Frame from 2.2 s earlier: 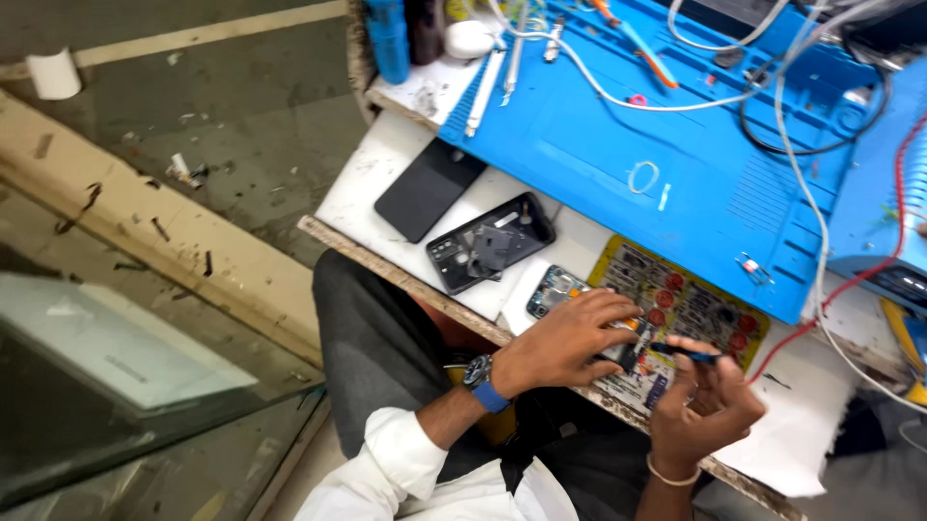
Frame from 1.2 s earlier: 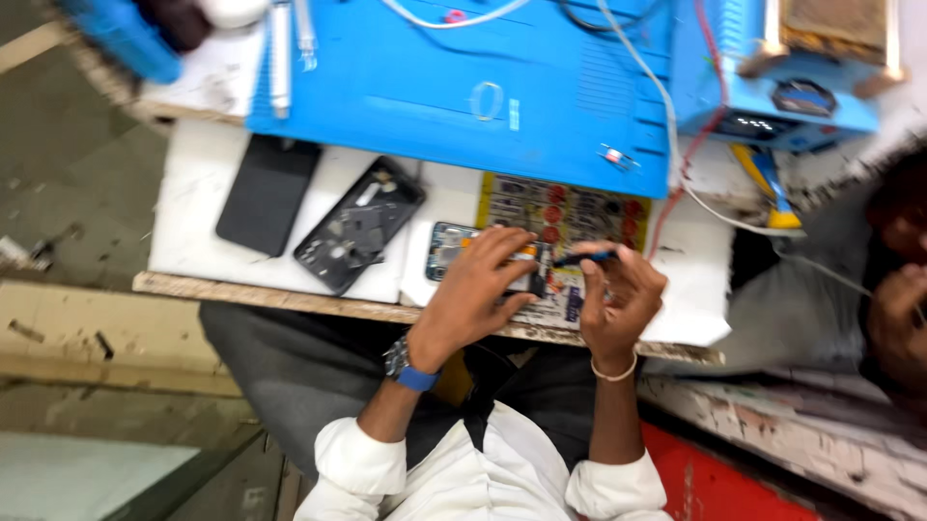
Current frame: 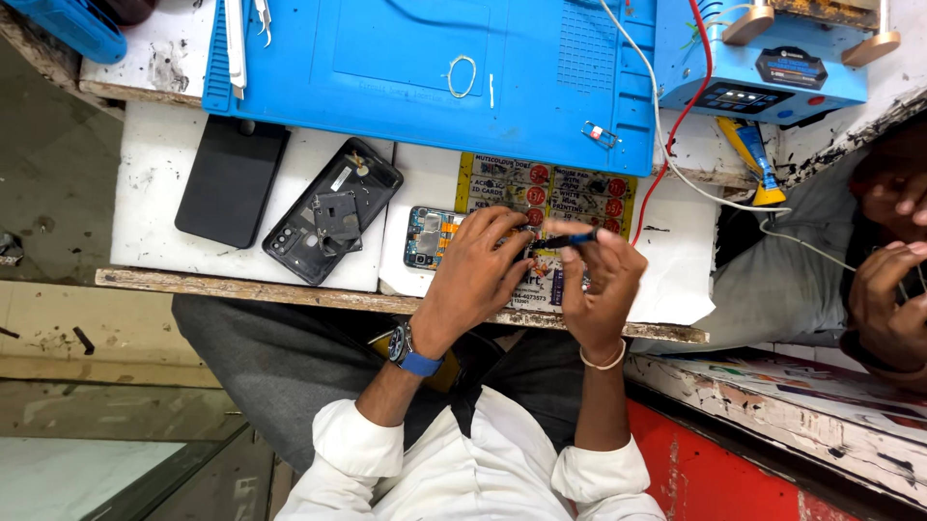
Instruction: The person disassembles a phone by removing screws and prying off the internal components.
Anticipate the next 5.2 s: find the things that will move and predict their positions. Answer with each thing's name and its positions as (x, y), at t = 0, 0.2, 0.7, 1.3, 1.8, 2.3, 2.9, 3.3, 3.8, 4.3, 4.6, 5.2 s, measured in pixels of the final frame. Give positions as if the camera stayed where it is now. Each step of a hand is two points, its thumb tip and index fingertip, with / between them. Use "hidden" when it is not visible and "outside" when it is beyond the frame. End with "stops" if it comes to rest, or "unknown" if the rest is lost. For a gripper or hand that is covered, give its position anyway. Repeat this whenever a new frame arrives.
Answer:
right hand: (552, 251)/(586, 232) (553, 246)/(594, 225) (562, 242)/(615, 218) (560, 246)/(610, 227) (558, 247)/(605, 229) (545, 250)/(590, 233) (544, 247)/(588, 228) (553, 246)/(603, 233) (548, 247)/(595, 232) (548, 250)/(589, 229) (550, 240)/(599, 220) (558, 238)/(609, 212)

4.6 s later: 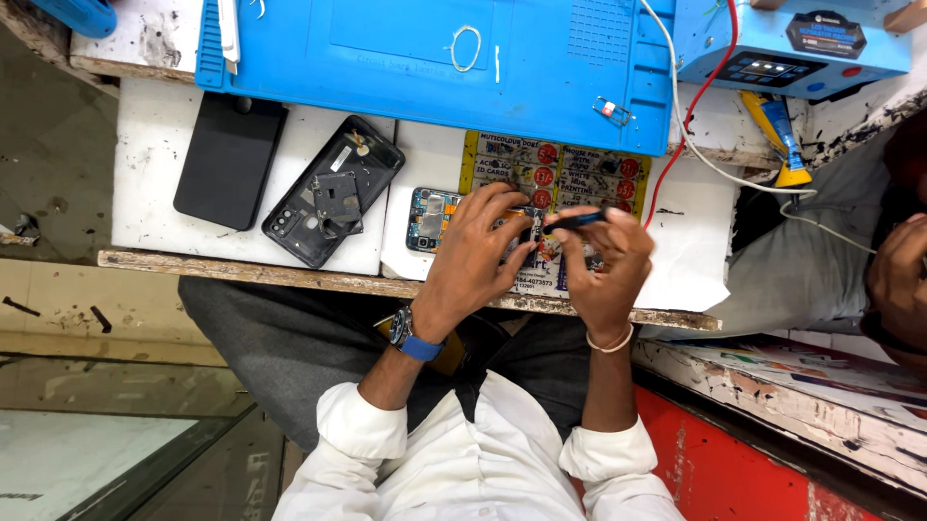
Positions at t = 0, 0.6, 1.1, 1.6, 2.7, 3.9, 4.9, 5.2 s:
blue and black screwdriver: (577, 220) (583, 215) (587, 215) (581, 218) (608, 213) (585, 197) (578, 196) (568, 205)
left hand: (529, 249)/(527, 226) (531, 249)/(527, 226) (530, 249)/(527, 226) (530, 250)/(527, 227) (533, 230)/(535, 226) (502, 231)/(522, 201) (349, 154)/(344, 155) (345, 156)/(342, 151)
right hand: (561, 227)/(613, 206) (569, 225)/(624, 198) (572, 225)/(630, 199) (568, 227)/(623, 204) (588, 223)/(653, 201) (568, 208)/(622, 184) (555, 206)/(606, 186) (562, 221)/(598, 197)

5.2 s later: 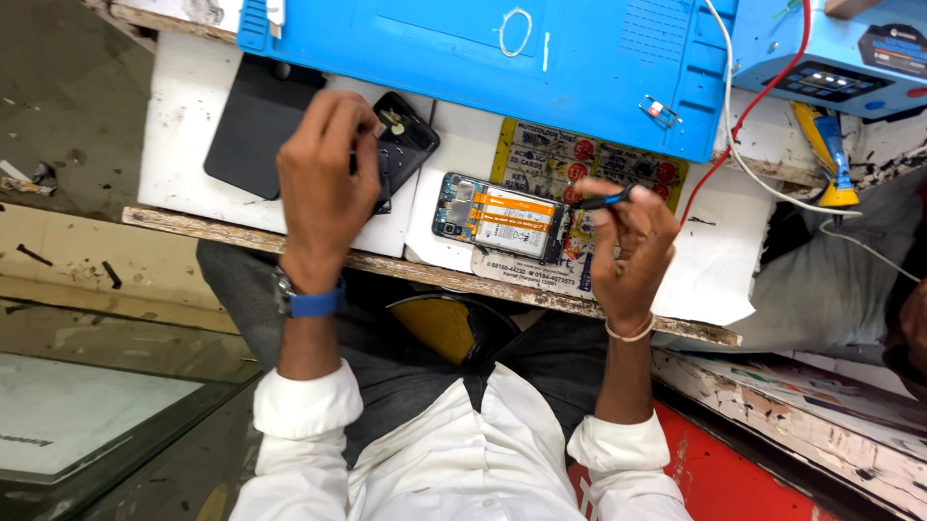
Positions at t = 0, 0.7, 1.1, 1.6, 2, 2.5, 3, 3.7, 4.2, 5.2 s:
left hand: (374, 129)/(372, 124) (531, 257)/(525, 204) (527, 263)/(528, 217) (525, 260)/(522, 216) (542, 250)/(551, 208) (537, 248)/(535, 207) (535, 249)/(529, 206) (459, 246)/(449, 192) (456, 248)/(442, 181) (496, 247)/(493, 207)
right hand: (590, 217)/(633, 195) (592, 205)/(629, 192) (590, 211)/(631, 200) (602, 201)/(641, 192) (591, 201)/(639, 186) (608, 202)/(665, 188) (585, 202)/(637, 180) (581, 206)/(614, 189) stops

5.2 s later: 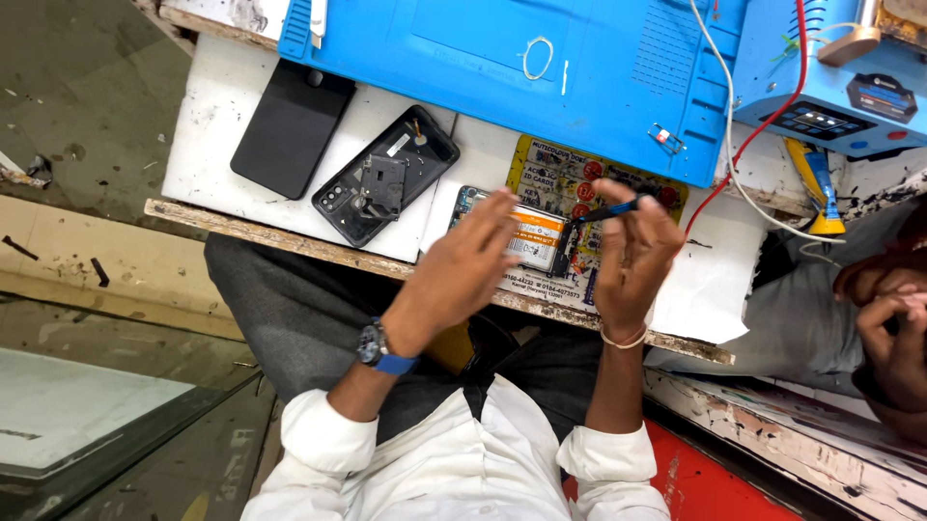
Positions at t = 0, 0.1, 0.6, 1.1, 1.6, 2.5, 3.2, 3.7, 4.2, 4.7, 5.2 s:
blue and black screwdriver: (608, 211) (608, 223) (626, 220) (623, 219) (622, 215) (647, 214) (640, 215) (638, 216) (623, 215) (642, 212) (633, 212)
opened phone with exposed battery: (513, 232) (508, 231) (521, 230) (540, 229) (536, 228) (529, 227) (530, 228) (530, 227) (530, 227) (520, 222) (520, 225)
left hand: (516, 259)/(516, 221) (544, 272)/(544, 226) (570, 272)/(570, 229) (583, 270)/(587, 228) (578, 269)/(582, 227) (574, 236)/(577, 206) (568, 234)/(574, 220) (513, 205)/(519, 194) (508, 214)/(510, 174) (572, 254)/(573, 216) (574, 268)/(572, 217)
right hand: (602, 222)/(639, 206) (601, 224)/(643, 212) (614, 225)/(656, 211) (628, 224)/(636, 204) (611, 227)/(652, 213) (624, 225)/(695, 211) (629, 221)/(686, 208) (623, 223)/(668, 213) (605, 225)/(657, 211) (626, 219)/(691, 208) (619, 218)/(679, 204)

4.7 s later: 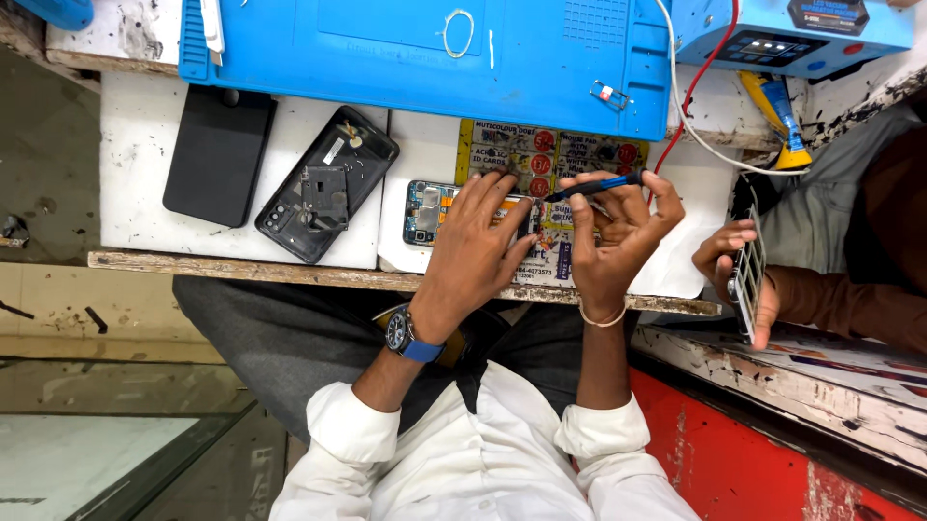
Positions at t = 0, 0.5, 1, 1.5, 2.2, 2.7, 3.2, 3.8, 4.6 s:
blue and black screwdriver: (591, 187) (582, 188) (581, 191) (571, 197) (566, 189) (593, 191) (600, 203) (601, 199) (604, 191)
left hand: (531, 240)/(526, 201) (537, 254)/(525, 202) (537, 257)/(530, 204) (535, 258)/(528, 206) (534, 258)/(525, 203) (522, 266)/(523, 196) (531, 262)/(530, 235) (372, 175)/(366, 168) (501, 261)/(493, 197)
right hand: (577, 196)/(638, 174) (571, 196)/(625, 173) (570, 200)/(622, 179) (554, 200)/(599, 184) (555, 201)/(584, 184) (586, 207)/(613, 159) (589, 211)/(653, 173) (593, 216)/(615, 177) (523, 241)/(539, 191)

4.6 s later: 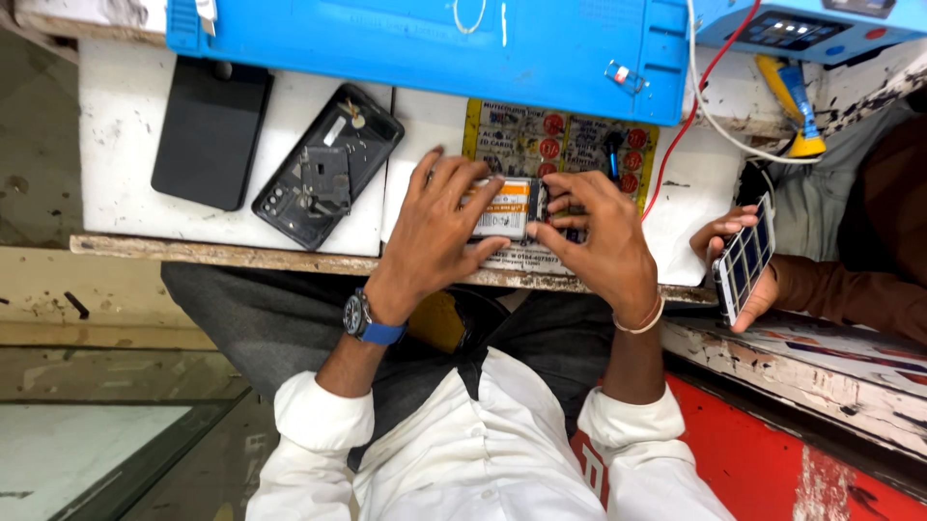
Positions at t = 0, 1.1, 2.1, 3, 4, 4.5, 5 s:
opened phone with exposed battery: (481, 204) (471, 213) (476, 211) (460, 213) (461, 216) (472, 218) (472, 218)
left hand: (503, 248)/(497, 181) (504, 251)/(493, 186) (442, 201)/(455, 174) (360, 188)/(375, 167) (369, 185)/(380, 176) (392, 184)/(397, 184) (396, 185)/(398, 184)
right hand: (527, 228)/(544, 176) (563, 194)/(560, 155) (508, 303)/(503, 289) (442, 242)/(439, 229) (471, 240)/(473, 214) (530, 216)/(534, 203) (525, 211)/(531, 199)

